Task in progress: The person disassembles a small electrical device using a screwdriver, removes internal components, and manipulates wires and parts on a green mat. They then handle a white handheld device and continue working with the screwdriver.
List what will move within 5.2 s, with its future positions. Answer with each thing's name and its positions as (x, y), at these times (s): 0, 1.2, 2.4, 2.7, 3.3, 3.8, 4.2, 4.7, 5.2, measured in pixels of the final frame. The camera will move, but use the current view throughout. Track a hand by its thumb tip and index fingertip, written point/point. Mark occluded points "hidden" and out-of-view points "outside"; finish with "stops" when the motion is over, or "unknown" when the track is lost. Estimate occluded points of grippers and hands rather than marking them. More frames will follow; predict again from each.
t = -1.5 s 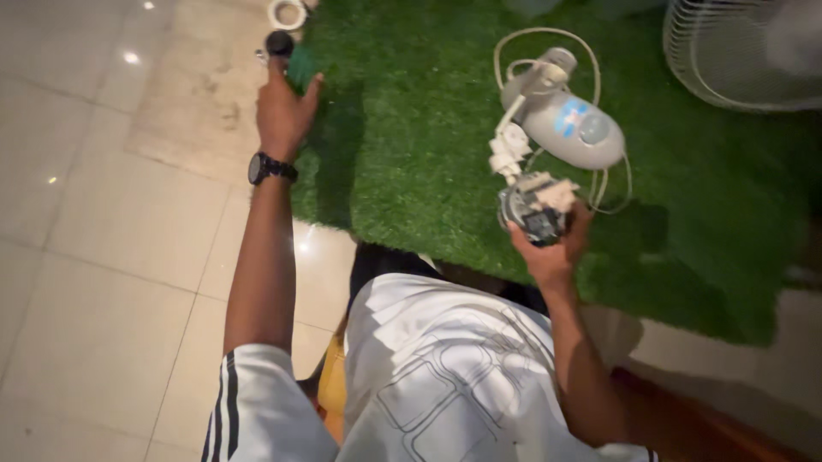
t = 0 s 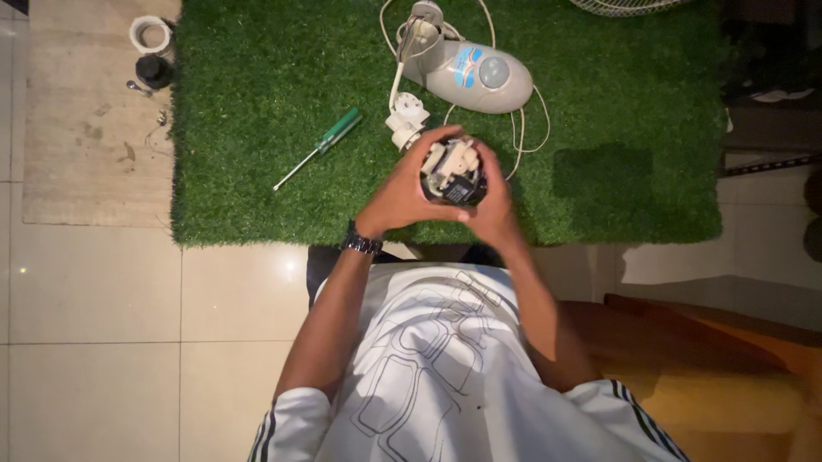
green-handled screwdriver: (321, 146) (321, 146) (321, 146) (321, 146) (321, 146) (321, 146) (321, 146) (321, 146) (312, 131)
grey metal fan motor: (446, 177) (473, 170) (382, 162) (378, 163) (379, 166) (382, 158) stops
cream and grey plastic gearbox: (453, 163) (565, 155) (524, 165) (509, 170) (494, 170) (482, 162) (465, 171) (416, 162) (323, 162)
small black wired capacitor: (460, 190) (579, 170) (540, 169) (525, 171) (511, 174) (494, 176) (479, 186) (427, 145) (306, 150)
white plastic neck bracket: (407, 121) (419, 121) (400, 108) (396, 109) (400, 111) (402, 99) stops
left hand: (466, 222)/(457, 130) (483, 208)/(480, 132) (398, 183)/(342, 136) (388, 182)/(333, 138) (386, 174)/(345, 137) (482, 183)/(481, 130) (460, 182)/(456, 153) (402, 158)/(392, 149) (299, 168)/(295, 147)
right hand: (441, 199)/(469, 136) (548, 159)/(577, 145) (558, 159)/(533, 154) (543, 157)/(518, 158) (525, 157)/(503, 152) (508, 157)/(497, 151) (486, 161)/(472, 150) (448, 130)/(427, 131) (338, 127)/(326, 104)

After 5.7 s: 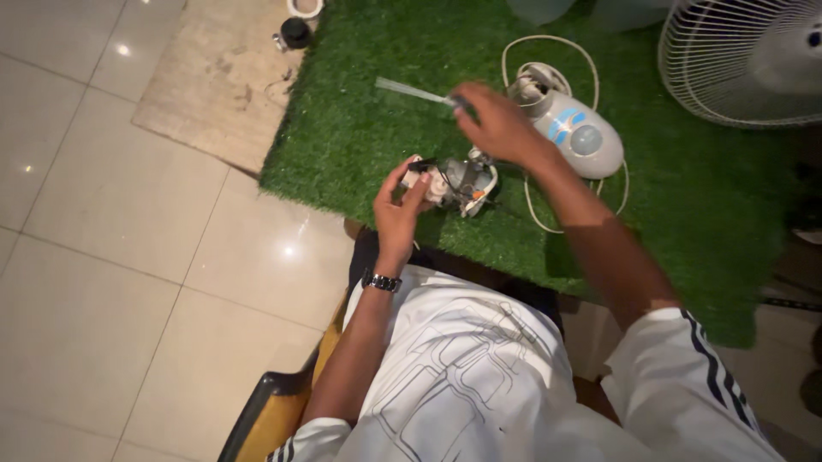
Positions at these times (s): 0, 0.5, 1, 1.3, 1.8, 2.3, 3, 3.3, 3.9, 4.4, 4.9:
green-handled screwdriver: (439, 99) (599, 172) (619, 239) (615, 239) (609, 235) (618, 233) (586, 227) (593, 231) (589, 227) (586, 225) (593, 220)
cream and grey plastic gearbox: (426, 184) (491, 149) (524, 181) (526, 188) (526, 188) (525, 187) (518, 178) (520, 182) stops
small black wired capacitor: (419, 167) (498, 134) (534, 166) (536, 174) (538, 174) (540, 178) (535, 176) (538, 176) (540, 177) (530, 172) (532, 173)
left hand: (425, 180)/(415, 159) (493, 148)/(485, 117) (529, 180)/(524, 151) (530, 186)/(527, 157) (532, 188)/(530, 158) (533, 190)/(530, 159) (519, 176)/(527, 153) (523, 174)/(530, 153) (524, 175)/(531, 156) (523, 172)/(523, 152) (519, 178)/(521, 156)
right hand: (458, 114)/(456, 98) (605, 202)/(606, 174) (619, 260)/(629, 231) (615, 260)/(624, 234) (613, 256)/(619, 232) (615, 259)/(627, 228) (606, 248)/(592, 234) (597, 253)/(595, 228) (598, 249)/(596, 247) (597, 249)/(593, 249) (611, 234)/(614, 252)

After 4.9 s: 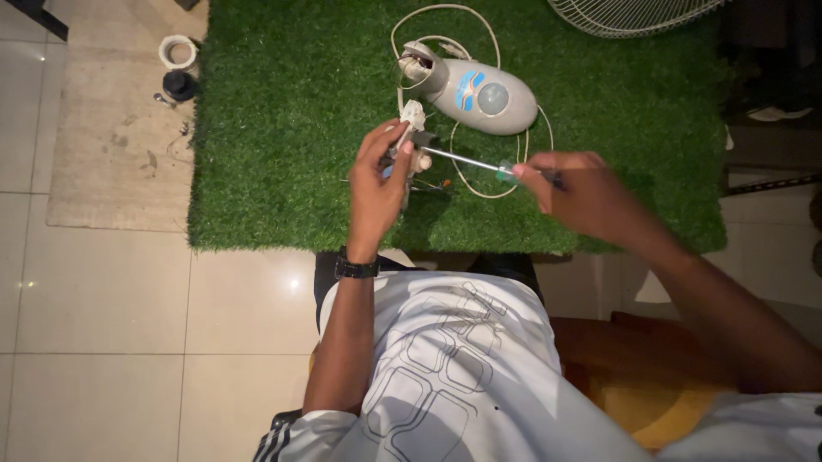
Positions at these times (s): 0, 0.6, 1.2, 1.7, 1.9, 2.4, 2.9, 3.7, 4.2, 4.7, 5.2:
green-handled screwdriver: (496, 168) (493, 164) (492, 161) (489, 161) (489, 158) (489, 162) (515, 160) (493, 173) (513, 187) stops
cream and grey plastic gearbox: (414, 155) (411, 156) (406, 153) (403, 152) (403, 151) (406, 153) (379, 128) (350, 138) (343, 138) stops
small black wired capacitor: (421, 139) (418, 138) (417, 138) (411, 136) (411, 138) (422, 133) hidden hidden (429, 153) (432, 158) (440, 149)
left hand: (408, 147)/(407, 124) (404, 148)/(402, 124) (408, 152)/(401, 125) (409, 151)/(395, 125) (409, 153)/(395, 129) (415, 153)/(401, 130) (383, 126)/(368, 109) (369, 125)/(359, 121) (431, 164)/(418, 150) (428, 167)/(419, 154) (434, 162)/(427, 147)
right hand: (517, 177)/(530, 194) (514, 192)/(523, 163) (513, 189)/(524, 159) (524, 191)/(521, 164) (521, 185)/(526, 154) (532, 194)/(525, 162) (541, 184)/(539, 164) (486, 183)/(492, 160) (438, 168)/(425, 139) (435, 165)/(431, 149) (440, 152)/(442, 136)

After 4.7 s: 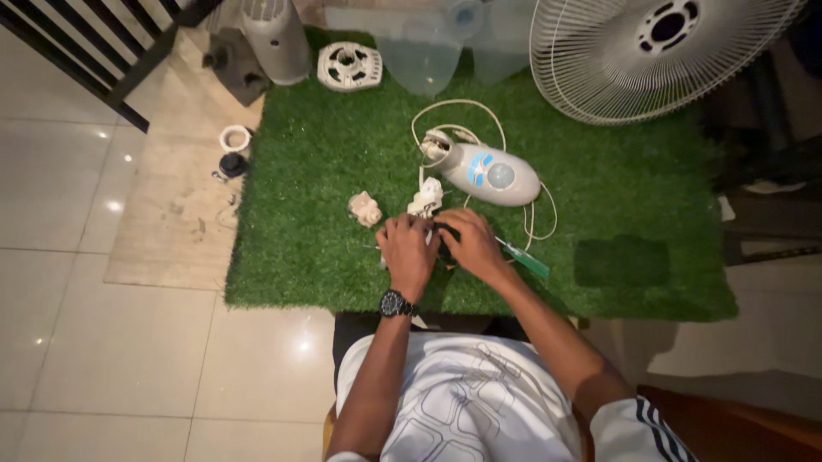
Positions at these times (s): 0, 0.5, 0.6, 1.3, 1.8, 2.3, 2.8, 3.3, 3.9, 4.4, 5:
small black wired capacitor: (439, 227) (447, 219) (446, 215) (457, 226) (459, 231) (460, 233) (421, 233) (380, 242) (341, 251) (347, 254) (336, 261)
left hand: (436, 235)/(428, 224) (441, 230)/(435, 218) (441, 228)/(436, 213) (443, 232)/(445, 222) (445, 235)/(449, 231) (439, 238)/(442, 233) (416, 238)/(413, 227) (377, 244)/(350, 215) (349, 247)/(341, 238) (347, 250)/(337, 233) (344, 260)/(328, 243)
right hand: (442, 233)/(438, 219) (446, 222)/(448, 209) (445, 219)/(445, 207) (452, 242)/(452, 212) (453, 246)/(454, 226) (458, 238)/(455, 221) (421, 237)/(425, 238) (358, 219)/(360, 220) (265, 222)/(275, 218) (236, 202)/(241, 194) (378, 192)/(379, 188)

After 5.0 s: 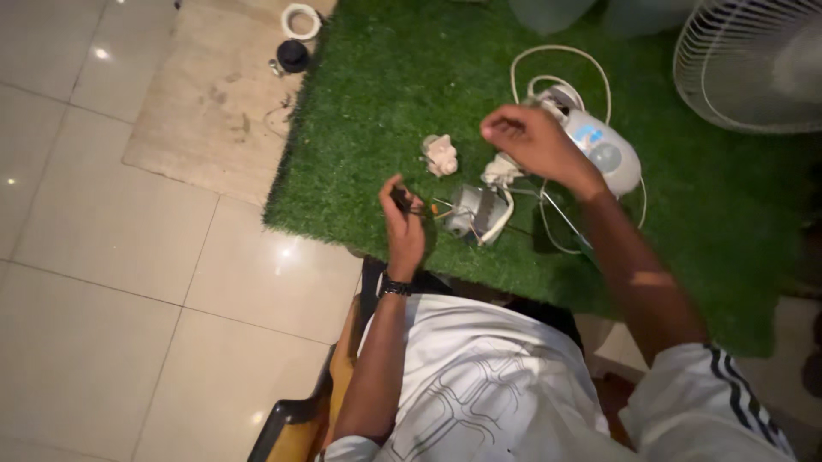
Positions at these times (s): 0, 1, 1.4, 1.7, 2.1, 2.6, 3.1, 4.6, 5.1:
cream and grey plastic gearbox: (439, 155) (439, 155) (439, 155) (439, 155) (439, 155) (439, 155) (454, 170) (570, 277) (564, 280)
small black wired capacitor: (402, 199) (469, 266) (484, 273) (498, 280) (516, 289) stops
left hand: (415, 201)/(401, 178) (473, 257)/(470, 245) (527, 291)/(528, 274) (523, 294)/(520, 289) (449, 240)/(449, 225) (463, 221)/(453, 194) (462, 180)/(439, 163) (569, 302)/(573, 262) (592, 290)/(581, 265)
right hand: (486, 136)/(485, 130) (541, 273)/(534, 258) (534, 293)/(536, 248) (523, 290)/(516, 281) (530, 288)/(520, 280) (525, 264)/(529, 240) (543, 273)/(541, 252) (576, 293)/(569, 254) (556, 306)/(567, 264)

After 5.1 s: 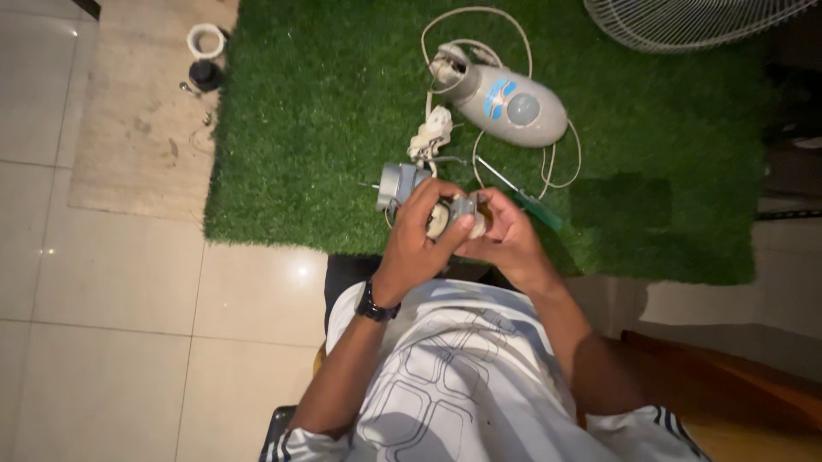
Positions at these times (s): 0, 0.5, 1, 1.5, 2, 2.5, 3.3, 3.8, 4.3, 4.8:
cream and grey plastic gearbox: (456, 218) (451, 222) (458, 199) (463, 205) (466, 209) (476, 209) (474, 214) (493, 219) (489, 226) (484, 239)
left hand: (469, 219)/(459, 197) (445, 190)/(450, 194) (442, 190)/(445, 170) (442, 208)/(451, 186) (444, 210)/(454, 192) (459, 205)/(462, 190) (453, 208)/(462, 193) (464, 207)/(477, 195) (467, 215)/(468, 202) (467, 232)/(444, 228)
right hand: (459, 247)/(466, 204) (449, 249)/(454, 206) (478, 213)/(470, 171) (482, 212)/(474, 178) (478, 217)/(486, 188) (490, 219)/(497, 198) (494, 217)/(495, 196) (526, 219)/(519, 196) (520, 211)/(507, 199) (511, 215)/(500, 209)

